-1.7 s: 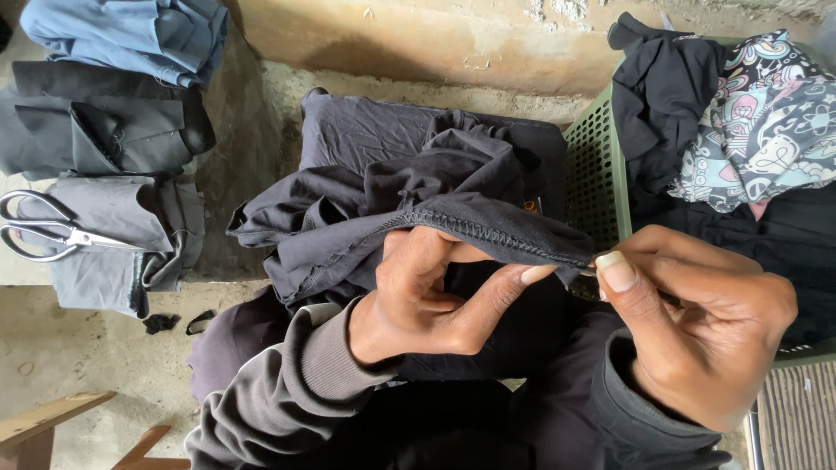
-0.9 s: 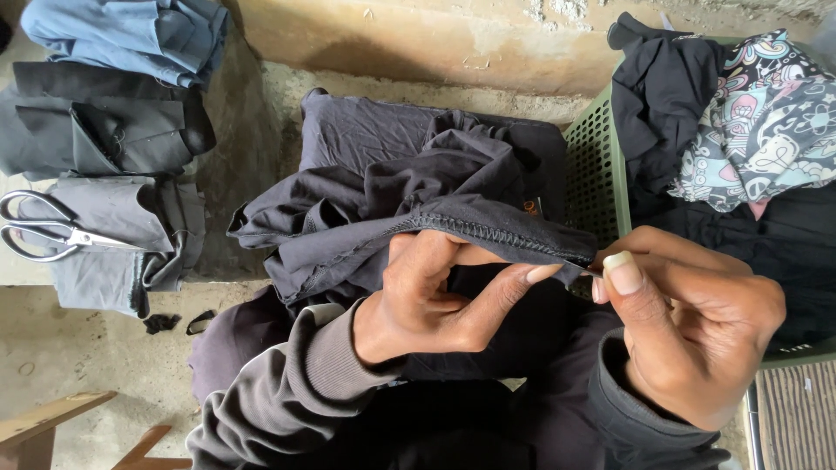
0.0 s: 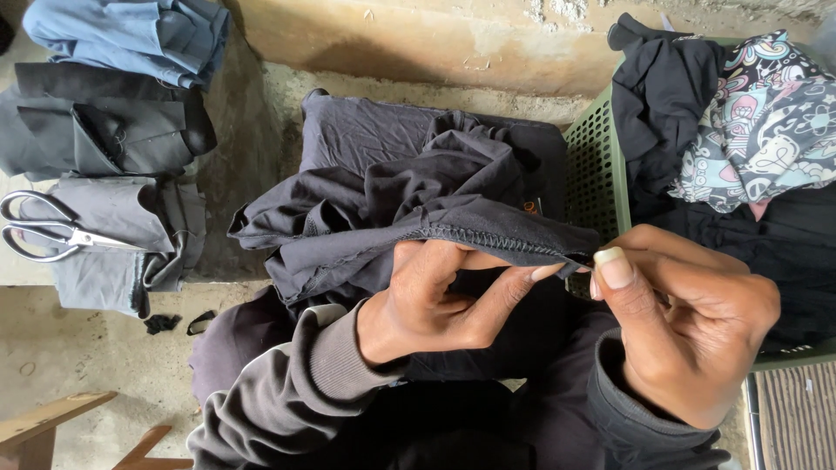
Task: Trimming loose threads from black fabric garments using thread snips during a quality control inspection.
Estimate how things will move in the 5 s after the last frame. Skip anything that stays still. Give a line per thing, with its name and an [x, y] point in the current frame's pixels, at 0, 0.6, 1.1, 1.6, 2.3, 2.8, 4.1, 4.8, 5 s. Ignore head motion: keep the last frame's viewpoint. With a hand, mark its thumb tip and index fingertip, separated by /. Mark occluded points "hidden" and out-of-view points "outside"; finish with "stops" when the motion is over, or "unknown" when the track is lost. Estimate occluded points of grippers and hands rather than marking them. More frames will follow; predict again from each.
dark charcoal garment: [411, 211] [412, 209] [408, 210] [407, 215] [402, 202] [445, 231] [417, 226] stops
small black thread snips: [589, 265] [595, 281] [610, 256] [623, 252] [664, 253] [722, 213] [556, 304] [580, 275] [576, 273]
left hand: [541, 259]/[536, 243] [541, 268]/[500, 244] [543, 264]/[534, 239] [542, 267]/[532, 252] [538, 287]/[520, 265] [445, 260]/[431, 251] [493, 323]/[460, 333] [513, 311]/[513, 297] [513, 309]/[521, 298]
right hand: [604, 244]/[602, 299] [616, 275]/[593, 267] [546, 236]/[574, 244] [570, 234]/[567, 220] [604, 249]/[597, 257] [664, 215]/[658, 224] [490, 301]/[492, 292] [525, 260]/[542, 288] [522, 257]/[544, 287]

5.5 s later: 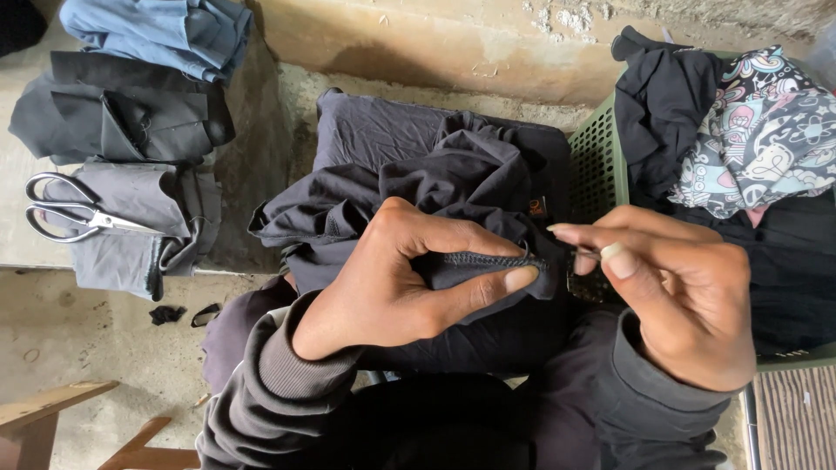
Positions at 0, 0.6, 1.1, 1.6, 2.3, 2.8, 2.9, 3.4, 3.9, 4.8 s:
dark charcoal garment: [438, 206] [439, 210] [438, 209] [438, 210] [439, 209] [438, 206] [439, 203] [463, 219] [459, 233] [471, 223]
small black thread snips: [588, 253] [559, 272] [549, 269] [548, 270] [545, 267] [586, 253] [583, 262] [683, 217] [691, 174] [556, 244]
left hand: [525, 280]/[537, 263] [527, 292]/[536, 276] [525, 293]/[542, 275] [527, 292]/[537, 279] [526, 287]/[535, 274] [521, 274]/[532, 266] [522, 270]/[531, 262] [481, 301]/[474, 260] [452, 250]/[408, 286] [476, 263]/[475, 262]
right hand: [606, 249]/[569, 225] [575, 276]/[549, 241] [566, 271]/[543, 247] [565, 271]/[546, 252] [561, 263]/[542, 254] [566, 299]/[538, 229] [528, 293]/[533, 250] [642, 224]/[635, 235] [648, 175]/[640, 176] [505, 250]/[516, 257]

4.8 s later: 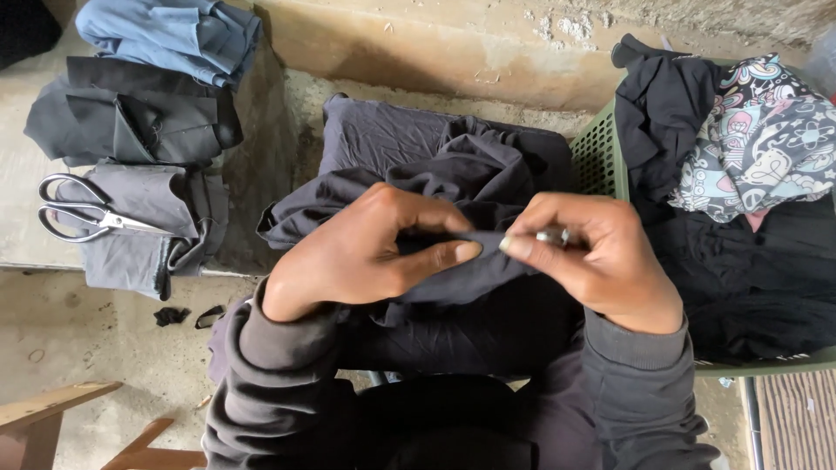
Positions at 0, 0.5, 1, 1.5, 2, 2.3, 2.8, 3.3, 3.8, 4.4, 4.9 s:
dark charcoal garment: [473, 215] [465, 218] [471, 216] [468, 218] [469, 222] [468, 233] [472, 240] [491, 230] [481, 225] [470, 228] [451, 228]
small black thread snips: [555, 236] [656, 163] [729, 149] [740, 134] [672, 151] [565, 232] [569, 209] [608, 196] [567, 210] [563, 229] [563, 219]
left hand: [477, 252]/[477, 253] [445, 289]/[425, 263] [445, 257]/[405, 260] [406, 174]/[351, 207] [450, 191]/[400, 230] [468, 195]/[424, 237] [477, 193]/[462, 232] [492, 256]/[485, 239] [461, 256]/[484, 252] [455, 241]/[479, 228] [453, 185]/[470, 187]
right hand: [506, 242]/[517, 250] [614, 162]/[609, 152] [677, 146]/[666, 151] [693, 132]/[693, 148] [621, 137]/[618, 147] [511, 225]/[510, 199] [507, 206]/[517, 197] [539, 189]/[551, 186] [526, 223]/[506, 172] [505, 242]/[518, 239] [498, 217]/[517, 195]

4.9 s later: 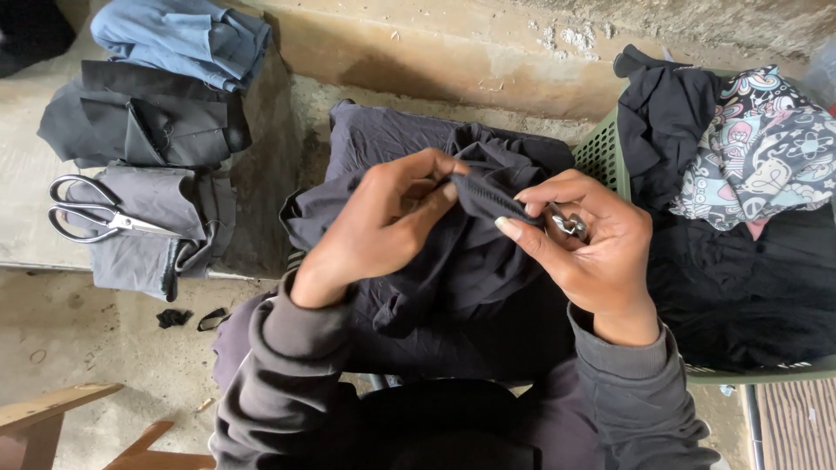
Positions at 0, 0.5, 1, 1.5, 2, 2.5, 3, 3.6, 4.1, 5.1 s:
dark charcoal garment: [457, 232] [454, 213] [456, 230] [454, 236] [453, 242] [453, 241] [451, 234] [446, 236] [447, 236] [449, 225]
small black thread snips: [567, 225] [593, 235] [563, 252] [574, 249] [581, 246] [563, 231] [518, 238] [513, 237] [511, 237] [551, 349]
left hand: [460, 190]/[476, 192] [495, 207]/[477, 201] [511, 241]/[506, 236] [518, 253]/[509, 246] [518, 262]/[511, 258] [513, 257]/[521, 252] [510, 248]/[509, 252] [509, 248]/[506, 256] [511, 249]/[505, 258] [508, 235]/[512, 229]
right hand: [503, 222]/[522, 200] [518, 222]/[548, 215] [506, 257]/[518, 216] [520, 228]/[524, 239] [529, 228]/[533, 236] [573, 232]/[523, 209] [530, 243]/[508, 216] [522, 241]/[505, 228] [521, 237]/[506, 232] [545, 379]/[508, 340]

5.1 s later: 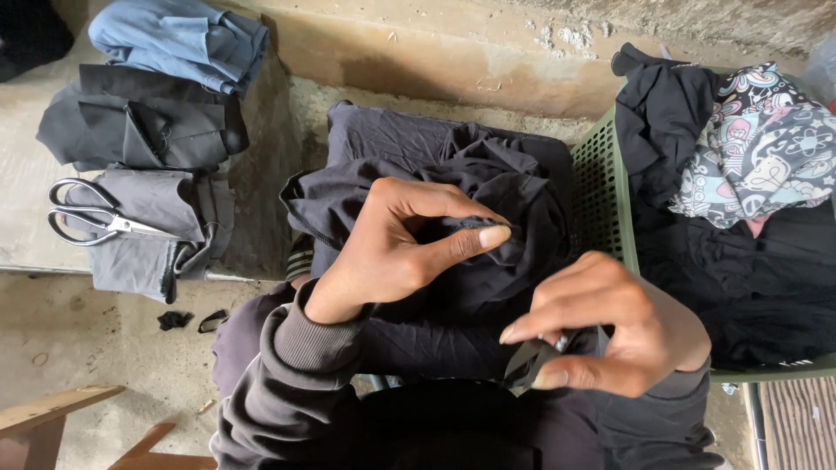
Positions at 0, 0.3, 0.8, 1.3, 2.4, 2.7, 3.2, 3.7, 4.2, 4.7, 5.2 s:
dark charcoal garment: [444, 226] [442, 225] [441, 222] [441, 223] [440, 223] [442, 223] [442, 225] [442, 225] [445, 216] [470, 247] [482, 252]
small black thread snips: [546, 349] [551, 224] [525, 224] [521, 224] [518, 221] [516, 222] [515, 222] [513, 221] [560, 225] [600, 195] [577, 226]
left hand: [502, 236]/[506, 229] [503, 239]/[506, 233] [499, 225]/[499, 227] [502, 232]/[503, 226] [501, 230]/[502, 225] [503, 229]/[500, 228] [503, 231]/[500, 230] [503, 232]/[498, 231] [499, 218]/[503, 206] [492, 231]/[495, 250] [505, 226]/[440, 257]
right hand: [540, 379]/[504, 340] [561, 223]/[537, 213] [535, 225]/[513, 216] [529, 222]/[543, 263] [528, 219]/[539, 264] [521, 220]/[515, 238] [521, 225]/[503, 214] [518, 222]/[510, 222] [511, 219]/[513, 204] [557, 178]/[559, 190] [524, 201]/[569, 252]

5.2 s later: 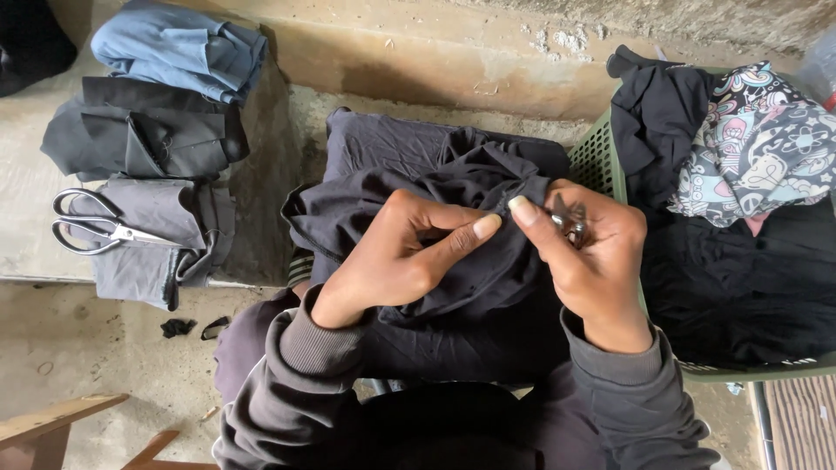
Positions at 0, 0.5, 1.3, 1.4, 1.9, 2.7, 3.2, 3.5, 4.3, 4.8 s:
dark charcoal garment: [477, 251] [464, 218] [473, 223] [480, 227] [511, 239] [487, 229] [520, 247] [508, 161] [475, 268] [459, 261]
small black thread snips: [570, 223] [614, 201] [699, 187] [714, 190] [718, 212] [609, 216] [575, 355] [430, 277] [557, 255] [557, 225]
left hand: [497, 225]/[435, 256] [492, 308]/[464, 294] [427, 338]/[425, 323] [408, 334]/[415, 318] [376, 312]/[433, 327] [463, 262]/[461, 271] [498, 187]/[464, 263] [508, 49]/[513, 69] [479, 248]/[398, 289] [290, 203]/[240, 349]
right hand: [517, 200]/[562, 249] [556, 177]/[568, 216] [648, 151]/[646, 204] [667, 153]/[659, 203] [668, 172]/[661, 223] [583, 198]/[593, 219] [512, 330]/[537, 313] [412, 253]/[427, 246] [508, 261]/[521, 276] [510, 259]/[541, 242]

